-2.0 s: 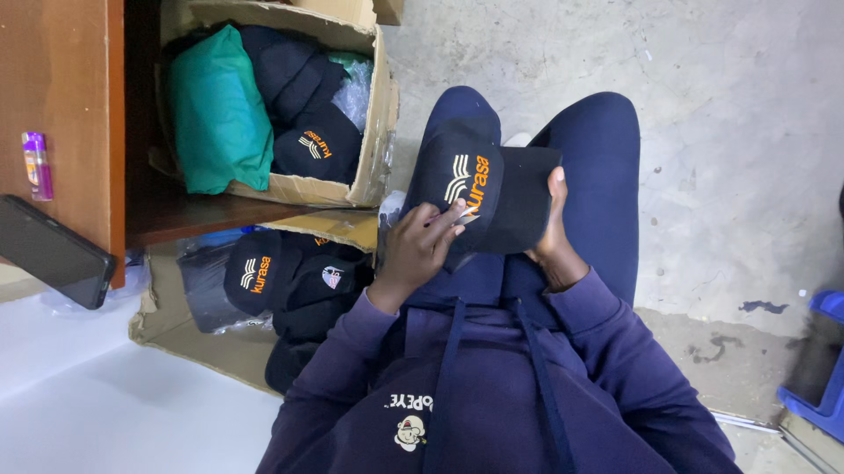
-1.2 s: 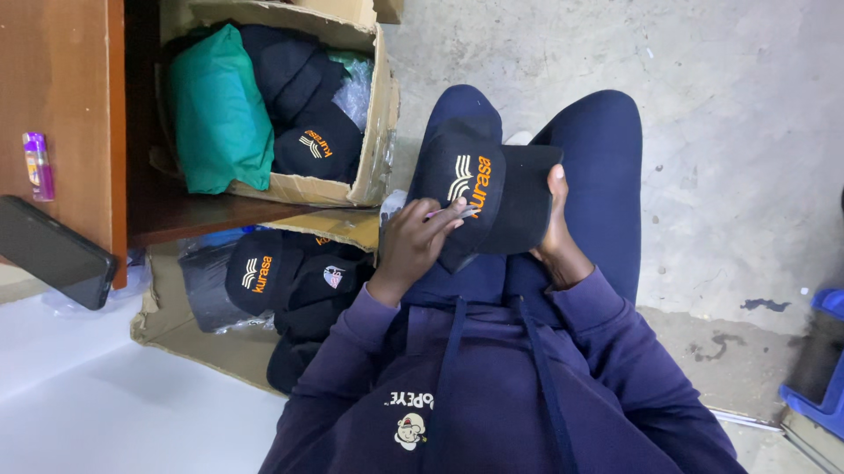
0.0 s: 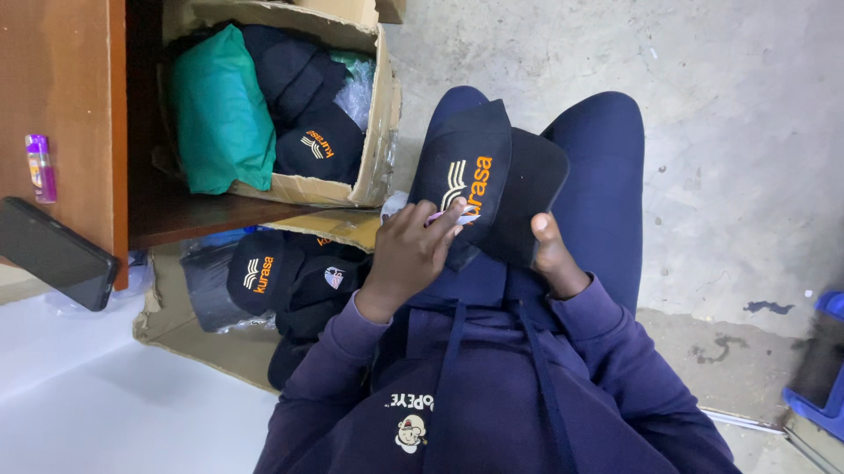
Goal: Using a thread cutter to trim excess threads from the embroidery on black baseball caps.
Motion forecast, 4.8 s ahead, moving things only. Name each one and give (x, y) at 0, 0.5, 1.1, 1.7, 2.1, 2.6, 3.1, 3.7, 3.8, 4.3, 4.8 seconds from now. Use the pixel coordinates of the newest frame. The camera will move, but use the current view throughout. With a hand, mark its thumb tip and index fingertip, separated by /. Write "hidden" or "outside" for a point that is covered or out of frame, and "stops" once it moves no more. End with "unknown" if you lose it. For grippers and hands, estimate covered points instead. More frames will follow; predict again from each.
black baseball cap with orange kurasa logo: (485, 184) (483, 187) (484, 186) (496, 149) (477, 156) stops
left hand: (462, 234)/(464, 216) (465, 235)/(471, 223) (455, 231)/(464, 218) (461, 227)/(461, 201) (460, 225)/(459, 200) (465, 225)/(464, 199) stops
right hand: (533, 226)/(501, 187) (531, 227)/(499, 194) (534, 229)/(505, 191) (517, 253)/(516, 199) (532, 246)/(509, 192) (519, 256)/(509, 191) (520, 256)/(512, 192) (515, 256)/(506, 194) (519, 253)/(508, 193) stops

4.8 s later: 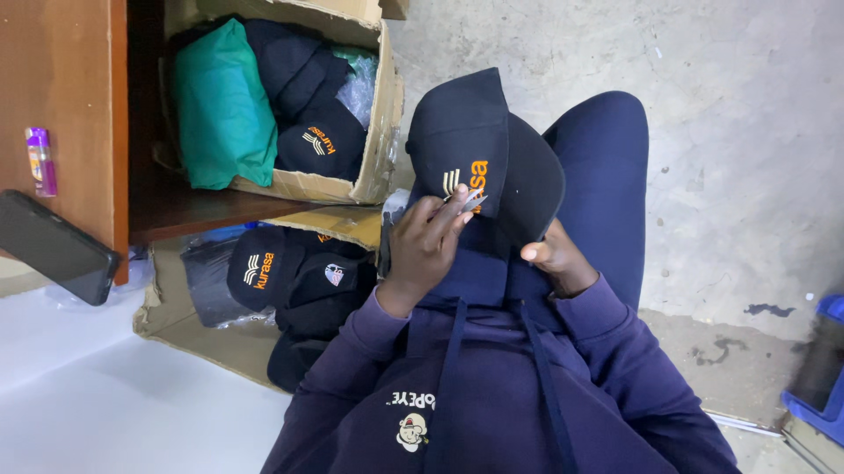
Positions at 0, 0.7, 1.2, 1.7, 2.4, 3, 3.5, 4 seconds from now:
black baseball cap with orange kurasa logo: (481, 155) (481, 156) (479, 158) (494, 139) (254, 268) (255, 240) stops
black baseball cap with orange kurasa logo: (322, 140) (322, 140) (322, 140) (322, 140) (322, 140) (302, 139) (312, 136) (322, 121)
small purple thread cutter: (468, 204) (463, 200) (461, 201) (514, 261) (298, 206) (261, 151) (265, 154) (280, 141)
left hand: (469, 223)/(469, 198) (460, 217)/(465, 197) (461, 220)/(464, 201) (522, 270)/(526, 231) (298, 219)/(303, 233) (240, 147)/(244, 150) (264, 139)/(280, 152) (278, 135)/(275, 142)
right hand: (524, 258)/(513, 194) (525, 261)/(514, 194) (524, 260)/(514, 196) (534, 261)/(494, 215) (482, 216)/(468, 214) (484, 204)/(476, 219) (481, 199)/(477, 220) (479, 197)/(473, 216)

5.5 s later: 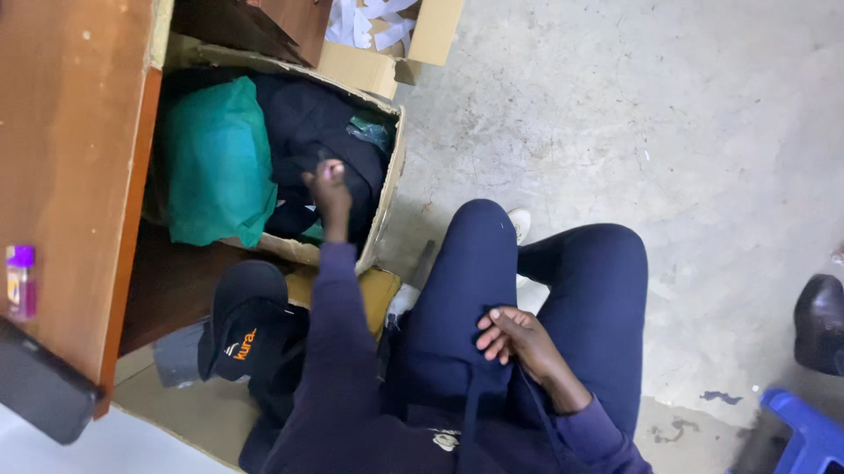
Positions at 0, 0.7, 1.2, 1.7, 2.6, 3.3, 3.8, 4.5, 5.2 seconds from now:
black baseball cap with orange kurasa logo: (343, 174) (558, 398) (614, 385) (593, 354) (551, 436) (536, 410) (552, 392) (560, 380) (551, 369)
black baseball cap with orange kurasa logo: hidden hidden hidden hidden (611, 337) (603, 300) (627, 306) stops
small purple thread cutter: (326, 166) (461, 277) (611, 259) (552, 300) (503, 421) (510, 436) (548, 452) (476, 338) (495, 345)
left hand: (343, 161)/(338, 160) (492, 295)/(497, 295) (640, 271)/(632, 262) (557, 322)/(566, 312) (502, 407)/(503, 378) (501, 425)/(509, 388) (547, 443)/(557, 403) (491, 357)/(484, 306) (500, 365)/(497, 344)
right hand: (494, 318)/(481, 331) (647, 356)/(586, 322) (634, 403)/(622, 391) (642, 376)/(651, 361) (558, 406)/(565, 384) (566, 384)/(575, 345) (615, 352)/(586, 338) (606, 350)/(552, 314) (568, 366)/(542, 323)

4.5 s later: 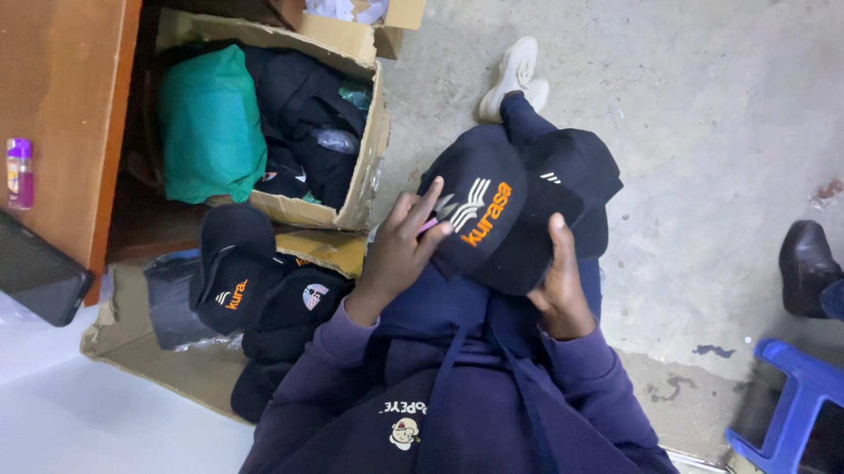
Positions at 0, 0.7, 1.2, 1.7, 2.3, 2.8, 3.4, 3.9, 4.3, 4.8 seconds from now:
black baseball cap with orange kurasa logo: (498, 215) (500, 224) (499, 222) (500, 223) (496, 223) (489, 228) stops
small purple thread cutter: (437, 216) (459, 232) (454, 233) (457, 232) (457, 225) (445, 250) (447, 249) (446, 248) (447, 248) (468, 253)
left hand: (450, 232)/(442, 187) (464, 252)/(460, 231) (463, 246)/(460, 230) (461, 240)/(465, 236) (462, 238)/(457, 230) (456, 261)/(450, 246) (458, 260)/(453, 246) (456, 258)/(455, 247) (456, 256)/(451, 244) (475, 270)/(469, 256)
right hand: (557, 222)/(513, 207) (531, 256)/(508, 225) (530, 258)/(507, 227) (534, 255)/(505, 224) (530, 266)/(499, 225) (546, 243)/(502, 224) (546, 246)/(501, 226) (549, 246)/(506, 226) (548, 245)/(508, 223) (540, 242)/(497, 223)

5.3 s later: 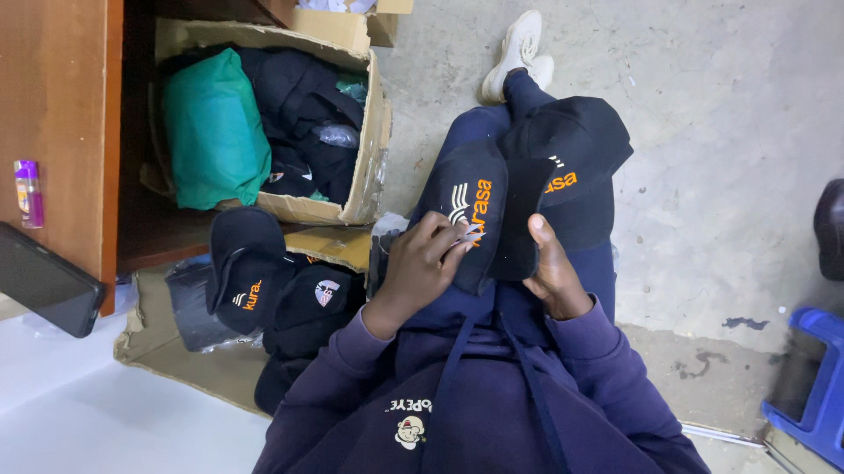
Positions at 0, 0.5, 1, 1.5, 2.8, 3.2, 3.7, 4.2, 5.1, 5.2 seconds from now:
small purple thread cutter: (466, 236) (470, 234) (470, 228) (456, 248) stops
left hand: (473, 249)/(468, 238) (473, 248)/(473, 233) (469, 242)/(470, 238) (460, 262)/(459, 248) stops
right hand: (531, 228)/(495, 212) (529, 227)/(494, 210) (529, 226)/(495, 210) (536, 213)/(494, 206) (542, 207)/(495, 202) stops

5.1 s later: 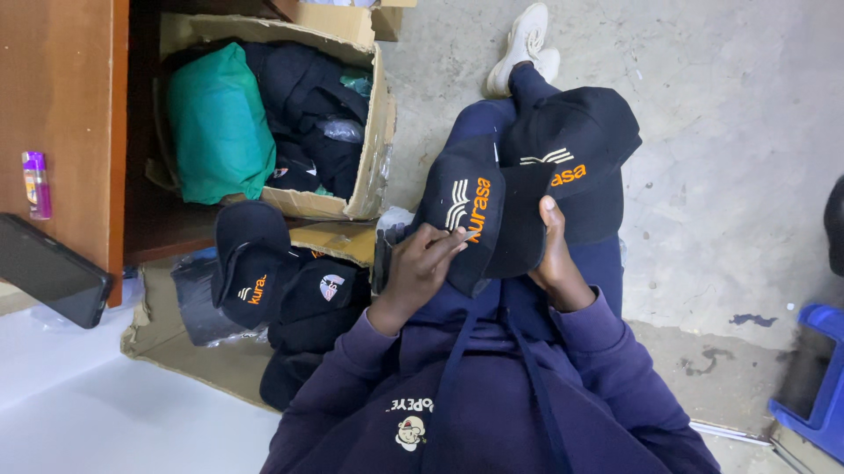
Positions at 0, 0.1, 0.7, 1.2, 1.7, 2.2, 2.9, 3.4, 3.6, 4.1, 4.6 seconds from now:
black baseball cap with orange kurasa logo: (485, 213) (486, 214) (499, 182) (519, 172) (512, 172) (512, 168) (518, 168) (512, 187) (506, 187) stops
small purple thread cutter: (463, 237) (464, 237) (442, 244) (453, 201) (486, 206) (483, 197) (486, 198) (486, 206) stops
left hand: (461, 253)/(467, 243) (463, 253)/(468, 241) (470, 243)/(494, 222) (473, 219)/(458, 167) (488, 225)/(491, 199) (485, 215)/(491, 192) (489, 215)/(490, 189) (492, 224)/(493, 198) (487, 227)/(487, 207) stops
right hand: (549, 204)/(503, 195) (550, 205)/(502, 197) (510, 294)/(508, 231) (506, 290)/(506, 248) (498, 285)/(502, 248) (498, 279)/(501, 244) (504, 279)/(505, 242) (514, 305)/(505, 247) (510, 306)/(500, 248) (507, 304)/(498, 244) (505, 303)/(494, 243)

